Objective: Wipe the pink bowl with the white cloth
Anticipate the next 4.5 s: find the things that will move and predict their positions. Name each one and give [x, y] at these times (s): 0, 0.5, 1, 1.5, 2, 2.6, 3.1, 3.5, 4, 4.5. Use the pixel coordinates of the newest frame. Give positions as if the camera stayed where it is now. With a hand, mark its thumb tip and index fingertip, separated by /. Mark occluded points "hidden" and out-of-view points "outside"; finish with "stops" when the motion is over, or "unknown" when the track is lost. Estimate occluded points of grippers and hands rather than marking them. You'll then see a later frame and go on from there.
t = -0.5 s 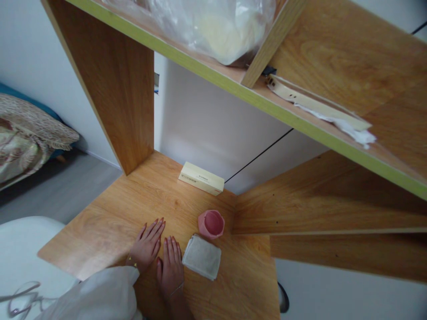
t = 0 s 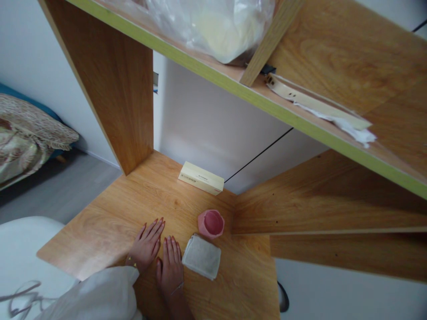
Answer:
pink bowl: [211, 223] [211, 223] [211, 223] [211, 223] [211, 223] [183, 207] [162, 195] [158, 197] stops
right hand: [161, 261]/[164, 241] [161, 261]/[164, 241] [161, 261]/[164, 241] [162, 260]/[164, 240] [202, 236]/[210, 224] unknown

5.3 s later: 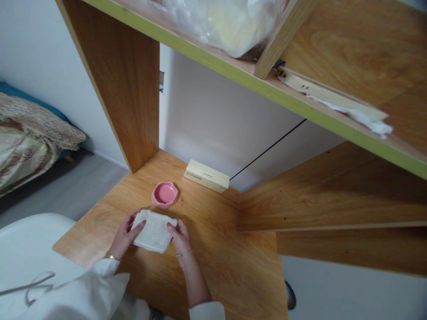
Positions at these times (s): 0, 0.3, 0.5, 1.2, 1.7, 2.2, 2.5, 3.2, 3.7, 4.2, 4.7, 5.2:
white cloth: [154, 231] [153, 222] [149, 221] stops
left hand: [145, 221]/[143, 210] [142, 219]/[141, 209] [162, 240]/[170, 226] [176, 249]/[185, 232] stops
right hand: [167, 224]/[168, 226] [177, 229]/[181, 218] [186, 240]/[192, 225] [186, 246]/[196, 231] stops

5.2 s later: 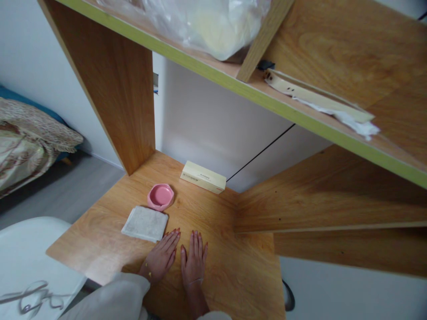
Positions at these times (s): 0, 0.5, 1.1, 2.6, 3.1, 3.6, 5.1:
pink bowl: [161, 196] [161, 196] [161, 197] [184, 229] [183, 234] [183, 231] [180, 240]
white cloth: [145, 224] [145, 224] [196, 233] [193, 244] [192, 244] [190, 250] [188, 252]
left hand: [171, 251]/[182, 234] [155, 241]/[159, 226] [155, 201]/[147, 193] [182, 239]/[176, 215] [185, 236]/[182, 216] [180, 242]/[176, 218] [182, 249]/[179, 219]
right hand: [183, 249]/[192, 234] [167, 231]/[175, 218] [212, 238]/[211, 233] [193, 230]/[191, 230] [195, 233]/[204, 218] [192, 235]/[200, 221] [191, 238]/[198, 221]

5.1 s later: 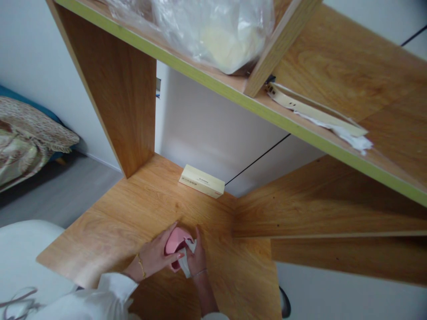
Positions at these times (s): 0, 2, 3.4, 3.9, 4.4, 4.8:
white cloth: [186, 259] hidden [183, 272] [176, 277] [175, 279] [175, 281]
left hand: [181, 255]/[178, 224] [168, 259]/[175, 230] [178, 257]/[180, 229] [174, 252]/[181, 231] [174, 257]/[173, 231] [173, 256]/[183, 231]

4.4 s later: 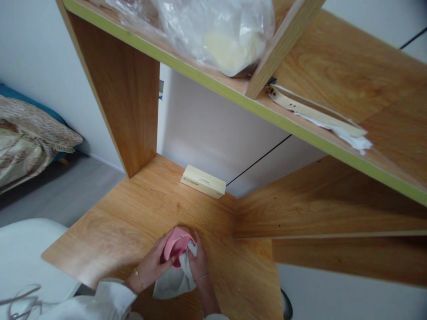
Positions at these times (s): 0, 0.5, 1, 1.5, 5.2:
pink bowl: [177, 245] [179, 249] [176, 250] [176, 248] [206, 228]
white cloth: [175, 278] [176, 281] [174, 283] [174, 284] [196, 264]
left hand: [174, 256]/[174, 231] [174, 256]/[183, 230] [174, 259]/[177, 232] [175, 258]/[173, 228] [182, 284]/[200, 272]

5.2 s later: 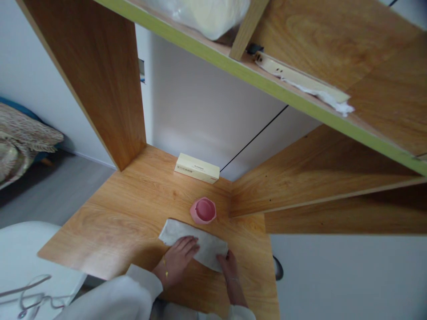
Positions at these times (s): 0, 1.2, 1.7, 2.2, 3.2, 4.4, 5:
white cloth: [197, 244] [186, 239] [179, 232] [194, 237] [201, 240] stops
left hand: [185, 262]/[201, 250] [187, 263]/[198, 248] [161, 231]/[160, 227] [179, 236]/[178, 237] [159, 229]/[160, 213] stops

